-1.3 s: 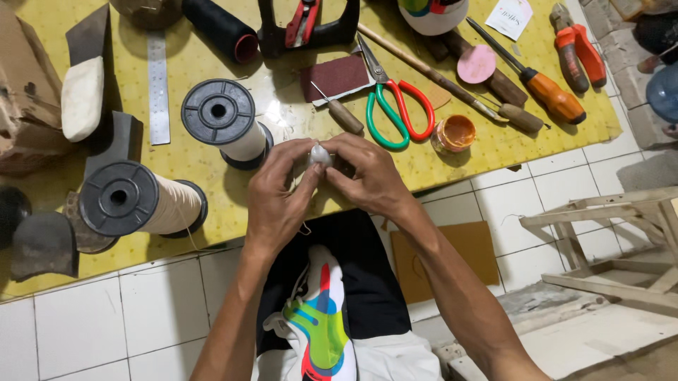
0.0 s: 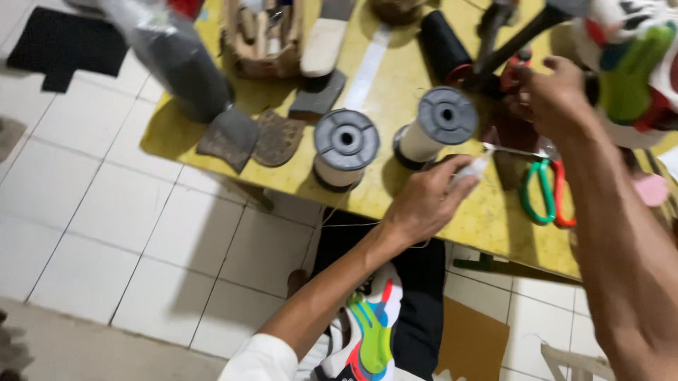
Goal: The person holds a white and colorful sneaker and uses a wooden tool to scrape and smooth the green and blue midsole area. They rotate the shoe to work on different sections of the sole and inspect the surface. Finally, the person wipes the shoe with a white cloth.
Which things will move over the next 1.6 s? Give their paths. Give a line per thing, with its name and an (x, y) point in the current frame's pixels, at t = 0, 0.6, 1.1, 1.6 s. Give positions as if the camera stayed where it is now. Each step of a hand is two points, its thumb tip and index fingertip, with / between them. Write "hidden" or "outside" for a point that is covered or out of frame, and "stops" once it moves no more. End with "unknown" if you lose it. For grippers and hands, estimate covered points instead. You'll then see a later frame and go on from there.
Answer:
small white glue bottle: (474, 169) (466, 185) (578, 304) (569, 307)
red utility knife: (516, 72) (639, 231) outside (648, 367)
left hand: (476, 186)/(476, 168) (465, 195)/(483, 177) (577, 314)/(584, 297) (576, 312)/(568, 302)
right hand: (515, 70)/(547, 61) outside outside (618, 371)/(634, 352)

